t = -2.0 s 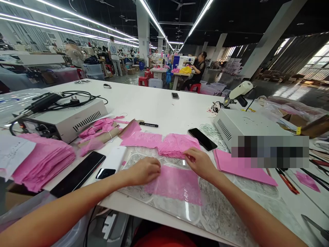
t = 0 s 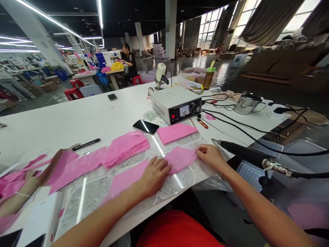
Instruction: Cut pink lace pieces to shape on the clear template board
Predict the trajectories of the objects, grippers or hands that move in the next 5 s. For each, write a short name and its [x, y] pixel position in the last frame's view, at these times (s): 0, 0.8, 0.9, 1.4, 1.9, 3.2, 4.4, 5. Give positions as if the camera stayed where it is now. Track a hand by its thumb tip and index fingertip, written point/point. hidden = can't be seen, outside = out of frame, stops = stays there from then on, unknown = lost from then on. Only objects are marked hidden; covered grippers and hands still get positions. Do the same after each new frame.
left hand: [163, 173]/[171, 169] [172, 169]/[170, 175] [174, 176]/[171, 175] [169, 173]/[169, 178] [167, 175]/[172, 171] [171, 177]/[177, 171] [163, 150]/[166, 152] [166, 138]/[164, 134]
right hand: [197, 152]/[199, 156] [204, 155]/[208, 161] [205, 157]/[210, 163] [208, 159]/[210, 161] [208, 160]/[210, 160] unknown

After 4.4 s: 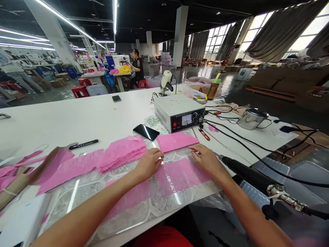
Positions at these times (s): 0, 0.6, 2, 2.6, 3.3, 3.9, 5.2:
plain pink mesh piece: hidden hidden [172, 140] [169, 148] [171, 176] [171, 177] [171, 169]
left hand: [162, 159]/[164, 161] [166, 146]/[165, 142] [161, 143]/[158, 146] [157, 156]/[156, 161] [154, 198]/[155, 202] [153, 193]/[152, 200] [158, 179]/[159, 185]
right hand: [193, 152]/[188, 150] [185, 146]/[181, 145] [182, 142]/[180, 144] [179, 155]/[178, 156] [183, 187]/[180, 192] [182, 184]/[181, 189] [184, 170]/[179, 172]

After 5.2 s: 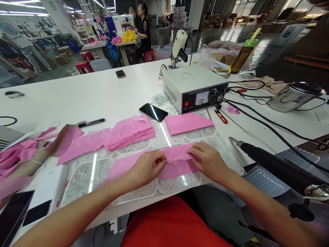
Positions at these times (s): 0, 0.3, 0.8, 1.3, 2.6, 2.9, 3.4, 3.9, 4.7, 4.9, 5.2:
plain pink mesh piece: [177, 152] [174, 150] [159, 155] [134, 170] [124, 152] [120, 164] [118, 178] [123, 172] stops
plain pink mesh piece: [179, 169] [179, 169] [179, 169] [179, 169] [179, 169] [179, 169] [179, 169] [177, 159] [175, 160] [177, 160] [181, 159]
left hand: [163, 161]/[164, 167] [158, 155]/[159, 159] [155, 166]/[153, 168] [136, 172]/[138, 167] [113, 147]/[126, 146] [108, 162]/[111, 166] [106, 197]/[89, 217] [159, 182]/[170, 175] [162, 156]/[162, 153] [159, 153]/[159, 156] [168, 150]/[164, 153]
right hand: [191, 154]/[187, 155] [190, 142]/[183, 141] [161, 137]/[155, 139] [133, 153]/[124, 156] [139, 153]/[138, 149] [145, 155]/[140, 158] [153, 166]/[145, 169] [182, 163]/[179, 164] [186, 158]/[181, 156] [188, 159]/[181, 156] [183, 155]/[177, 142]

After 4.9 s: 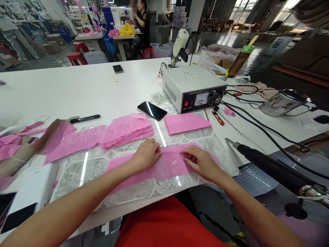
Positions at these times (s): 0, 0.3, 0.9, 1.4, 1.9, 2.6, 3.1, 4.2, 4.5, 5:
plain pink mesh piece: [176, 161] [181, 160] [183, 168] [180, 168] [187, 163] [192, 165] [200, 166] [191, 165] [190, 164] [195, 166]
small white sticker: [174, 163] [177, 161] [178, 160] [179, 160] [183, 164] [213, 198] hidden hidden hidden hidden
left hand: [157, 153]/[157, 155] [167, 150]/[163, 153] [184, 164]/[178, 161] [183, 163]/[179, 164] [186, 166]/[179, 173] [183, 162]/[179, 163] [185, 161]/[181, 160] [178, 159]/[170, 158] [172, 157]/[171, 156] [185, 157]/[187, 146]
right hand: [186, 159]/[180, 156] [182, 155]/[176, 142] [175, 150]/[176, 154] [187, 158]/[182, 159] [185, 165]/[184, 167] [213, 193]/[211, 201] [222, 200]/[212, 196] [191, 147]/[189, 149] [194, 146]/[192, 150] [195, 146]/[192, 151]

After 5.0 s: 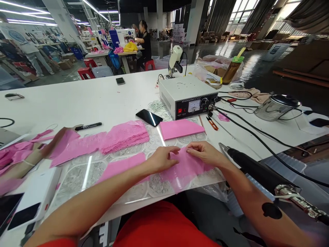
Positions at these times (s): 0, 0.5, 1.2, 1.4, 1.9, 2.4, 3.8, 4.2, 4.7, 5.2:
plain pink mesh piece: [184, 168] [179, 162] stops
black handheld ultrasonic tool: [256, 171] [256, 171] [256, 171] [256, 171] [256, 171] [266, 170] [305, 172] [301, 170] [303, 171] [268, 183]
left hand: [178, 161]/[180, 151] [168, 154]/[165, 158] [164, 153]/[165, 150] [166, 154]/[169, 148] [176, 163]/[185, 160] [192, 171]/[206, 163] [193, 175]/[205, 166] [192, 175]/[205, 166] [193, 176]/[207, 166] [175, 164]/[182, 159]
right hand: [186, 150]/[185, 155] [188, 150]/[190, 155] [194, 151]/[193, 151] [196, 151]/[196, 149] [220, 163]/[215, 160] [241, 162]/[267, 155] [284, 169]/[275, 162] [282, 165]/[273, 161] [283, 166]/[274, 161] [276, 179]/[270, 171]

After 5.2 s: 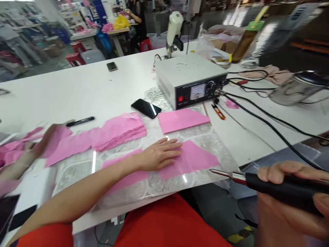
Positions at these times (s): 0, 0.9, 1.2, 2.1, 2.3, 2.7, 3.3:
black handheld ultrasonic tool: [293, 194] [224, 186] [216, 185] [207, 190] [206, 190] [198, 193] [184, 191]
left hand: [174, 162]/[182, 155] [171, 167]/[178, 158] [171, 167]/[178, 159] [171, 168]/[178, 159] [171, 167]/[178, 159] [141, 176]/[149, 169] [128, 196]/[139, 184]
right hand: [304, 188]/[296, 177] [215, 185]/[207, 170] [209, 186]/[201, 171] [195, 187]/[190, 179] [196, 187]/[192, 176] [188, 189]/[182, 177] [174, 187]/[170, 176]

